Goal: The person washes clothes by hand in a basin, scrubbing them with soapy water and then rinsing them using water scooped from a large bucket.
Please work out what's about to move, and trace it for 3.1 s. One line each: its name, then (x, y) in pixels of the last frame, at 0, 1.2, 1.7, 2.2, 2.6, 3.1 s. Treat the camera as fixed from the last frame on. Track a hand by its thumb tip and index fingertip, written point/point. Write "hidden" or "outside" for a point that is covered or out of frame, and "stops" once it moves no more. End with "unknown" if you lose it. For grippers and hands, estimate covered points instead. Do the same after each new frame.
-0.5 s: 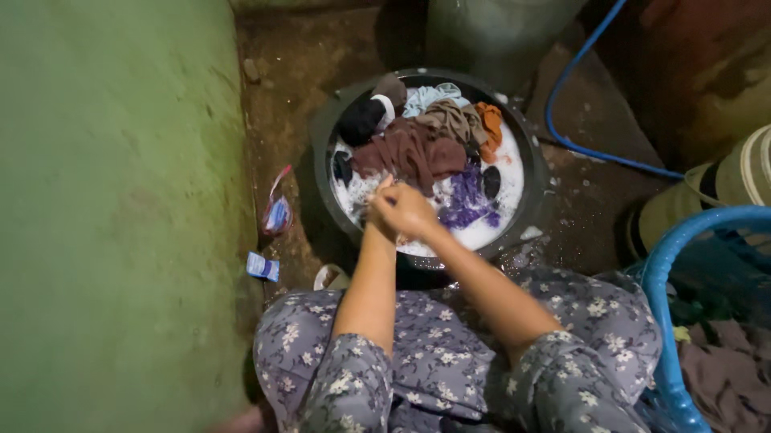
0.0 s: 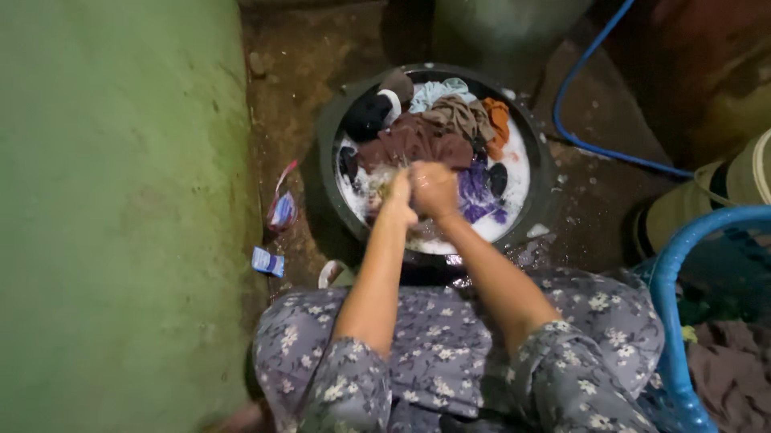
small dark blue garment: hidden (407, 178) (407, 188) (397, 177) (409, 163) (415, 191)
left hand: (407, 167)/(418, 174) (398, 164)/(412, 167) (390, 173)/(405, 185) (404, 173)/(418, 179) (399, 163)/(414, 175) (393, 179)/(415, 191)
right hand: (412, 168)/(417, 176) (388, 194)/(389, 196) (409, 199)/(410, 192) (374, 194)/(379, 197) (400, 180)/(403, 187) (412, 219)/(412, 216)

